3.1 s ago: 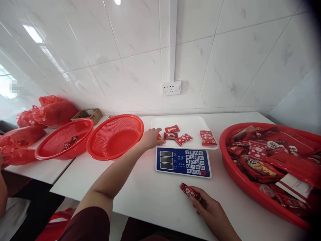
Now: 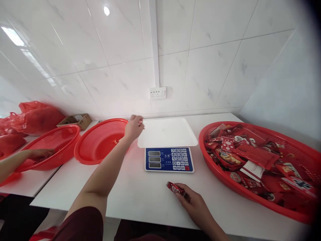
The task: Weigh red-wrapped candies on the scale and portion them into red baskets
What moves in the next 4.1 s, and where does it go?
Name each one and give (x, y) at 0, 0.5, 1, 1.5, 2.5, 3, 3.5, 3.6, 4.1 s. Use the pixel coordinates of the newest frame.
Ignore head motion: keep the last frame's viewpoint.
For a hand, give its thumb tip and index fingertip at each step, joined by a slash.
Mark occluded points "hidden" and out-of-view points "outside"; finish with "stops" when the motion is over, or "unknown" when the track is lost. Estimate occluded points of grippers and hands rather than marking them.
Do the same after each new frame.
red candy packet with white logo: (176, 189) (167, 134) (157, 132) stops
white packet with red stripe: (253, 171) (253, 171) (260, 158) (267, 145) (251, 149) stops
left hand: (141, 125)/(144, 120) (129, 142)/(128, 134) (133, 146)/(133, 138) (161, 160)/(163, 153) (179, 179)/(186, 174) (173, 172)/(180, 167) (174, 176)/(182, 171) (174, 177)/(182, 171) (180, 183)/(189, 177)
right hand: (177, 193)/(172, 186) (171, 144)/(170, 132) (243, 171)/(232, 151) (261, 146)/(257, 142) (218, 165)/(209, 160) (209, 162)/(207, 160) (209, 161)/(206, 158) (215, 166)/(207, 161) (216, 154)/(211, 149)

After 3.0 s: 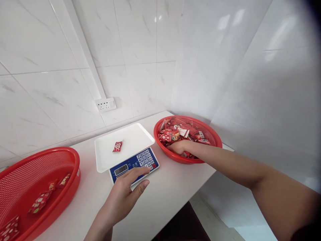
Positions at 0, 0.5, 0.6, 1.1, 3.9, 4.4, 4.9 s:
yellow candy with blue edges: hidden hidden hidden (168, 142) (117, 157) stops
red and yellow snack packet: hidden hidden hidden hidden (189, 126) (166, 152) (161, 164)
left hand: (146, 180)/(150, 171) (147, 184)/(152, 174) (148, 184)/(153, 174) (154, 187)/(159, 176) unknown
right hand: (167, 154)/(166, 153) (167, 153)/(164, 152) (171, 155)/(166, 154) (169, 145)/(165, 143) (189, 131)/(185, 123) (170, 157)/(159, 139) (164, 169)/(165, 168)

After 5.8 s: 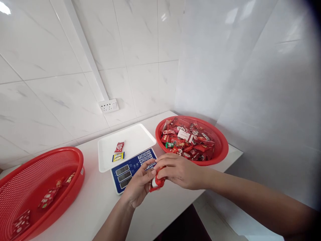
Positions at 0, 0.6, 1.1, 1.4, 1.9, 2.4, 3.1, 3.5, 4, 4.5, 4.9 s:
red and yellow snack packet: (157, 181) (134, 143) stops
large red and yellow snack packet: hidden hidden (181, 122) (180, 126) (149, 183) (187, 148) (198, 149) (198, 149) (198, 149) hidden hidden
green wrapped candy: (170, 145) (170, 145) (170, 145) (170, 145) (170, 145) (170, 145) (175, 142) (178, 139) (172, 151) (151, 135) (128, 137)
small orange-red candy: hidden hidden hidden hidden hidden hidden hidden hidden hidden (154, 142) (124, 152)
red candy packet with white logo: hidden hidden hidden hidden hidden hidden hidden hidden hidden (158, 142) (135, 145)
left hand: (156, 168)/(156, 160) (135, 146)/(131, 138) (144, 162)/(144, 154) (154, 163)/(154, 155) (152, 175)/(152, 166) (154, 185)/(155, 180) (156, 190)/(157, 187) (156, 189)/(157, 187) (156, 190)/(158, 188) (155, 193)/(157, 189) (156, 195)/(157, 188)
right hand: (163, 175)/(158, 182) (182, 126)/(179, 121) (181, 123)/(180, 122) (187, 128)/(180, 127) (166, 177)/(158, 173) (193, 145)/(187, 136) (179, 150)/(170, 151) (183, 137)/(179, 139) (175, 154)/(168, 155) (148, 140)/(149, 139) (126, 143)/(125, 138)

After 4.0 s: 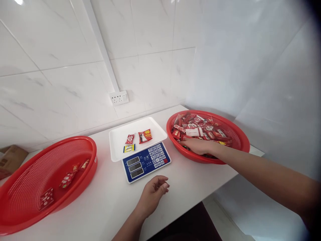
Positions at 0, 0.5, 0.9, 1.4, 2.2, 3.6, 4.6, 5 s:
green wrapped candy: (185, 146) (164, 128) (140, 129) (120, 149) stops
small orange-red candy: hidden (165, 136) (134, 143) stops
red candy packet with white logo: hidden (169, 136) (146, 137) (146, 137) (140, 139) (151, 138) stops
right hand: (187, 149)/(179, 149) (160, 133)/(160, 132) (137, 135)/(135, 130) (136, 132)/(135, 128) (141, 142)/(135, 138) (182, 147)/(178, 144) (180, 145)/(175, 140) (182, 136)/(181, 137)

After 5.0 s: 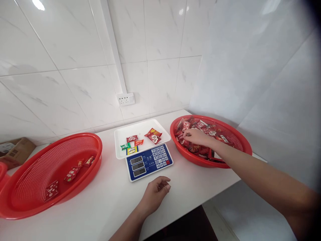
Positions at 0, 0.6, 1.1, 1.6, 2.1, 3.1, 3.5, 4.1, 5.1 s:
green wrapped candy: (126, 146) (126, 146) (126, 146) (128, 147) (125, 145) (127, 145) (126, 144) (160, 194) (164, 192)
dark red candy with pale label: (185, 135) (188, 133) (145, 144) stops
left hand: (170, 186)/(171, 182) (171, 186)/(171, 182) (156, 176)/(158, 171) (132, 149)/(131, 143) (127, 145)/(127, 143) (124, 147)/(125, 144) (124, 147)/(126, 142) (158, 201)/(164, 190) (150, 176)/(153, 171)
right hand: (185, 139)/(184, 140) (185, 136)/(185, 138) (156, 148)/(151, 143) (163, 193)/(162, 194) (165, 190)/(163, 191) (165, 189)/(163, 190) (165, 188)/(162, 190) (161, 194)/(152, 183) (162, 196)/(157, 197)

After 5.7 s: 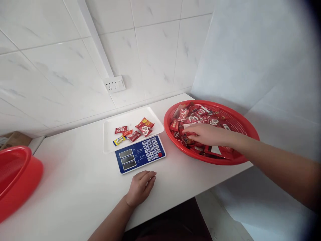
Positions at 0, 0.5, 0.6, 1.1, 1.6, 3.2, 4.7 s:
yellow candy with blue edges: (119, 141) (119, 141) (119, 141) (119, 141) (119, 141) (119, 141) (110, 142)
slim red wrapped candy: hidden hidden (176, 131) (161, 159) (146, 184) (126, 143) (118, 140)
left hand: (153, 178)/(158, 174) (152, 174)/(155, 172) (151, 174)/(155, 173) (153, 176)/(153, 165) (145, 185)/(143, 178) unknown
right hand: (189, 136)/(182, 136) (176, 135)/(176, 136) (177, 133)/(178, 133) (163, 163)/(165, 166) (149, 187)/(149, 191) (149, 186)/(147, 188) (148, 186)/(147, 189)

